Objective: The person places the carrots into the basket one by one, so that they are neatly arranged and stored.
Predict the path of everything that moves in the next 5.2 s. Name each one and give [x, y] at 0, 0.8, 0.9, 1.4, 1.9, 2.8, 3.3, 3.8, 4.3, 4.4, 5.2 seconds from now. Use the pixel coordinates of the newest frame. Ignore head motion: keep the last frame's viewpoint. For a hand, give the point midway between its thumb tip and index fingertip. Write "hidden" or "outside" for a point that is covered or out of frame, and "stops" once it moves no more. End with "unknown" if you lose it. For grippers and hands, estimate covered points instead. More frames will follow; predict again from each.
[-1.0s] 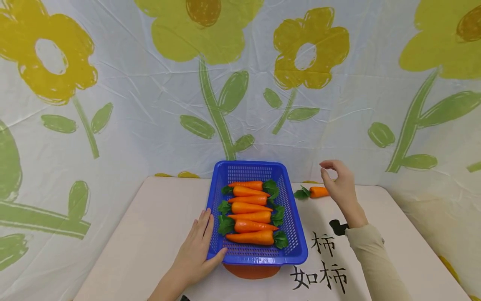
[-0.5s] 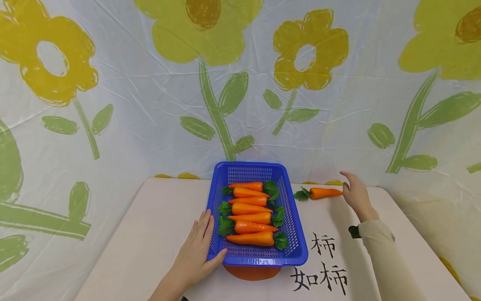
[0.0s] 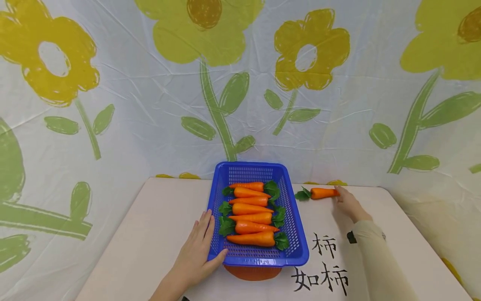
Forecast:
orange toy carrot with green leaves: [321, 193] [322, 200] [322, 200] [324, 191] [324, 177] [297, 169] [271, 183] [257, 204] [250, 225] [250, 227] [248, 244]

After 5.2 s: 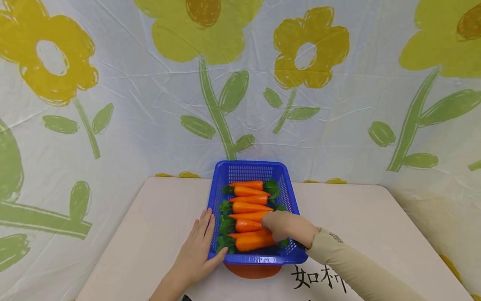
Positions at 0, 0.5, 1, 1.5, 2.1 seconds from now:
right hand: [264, 237] [277, 244] [274, 247] [266, 242] [275, 233]

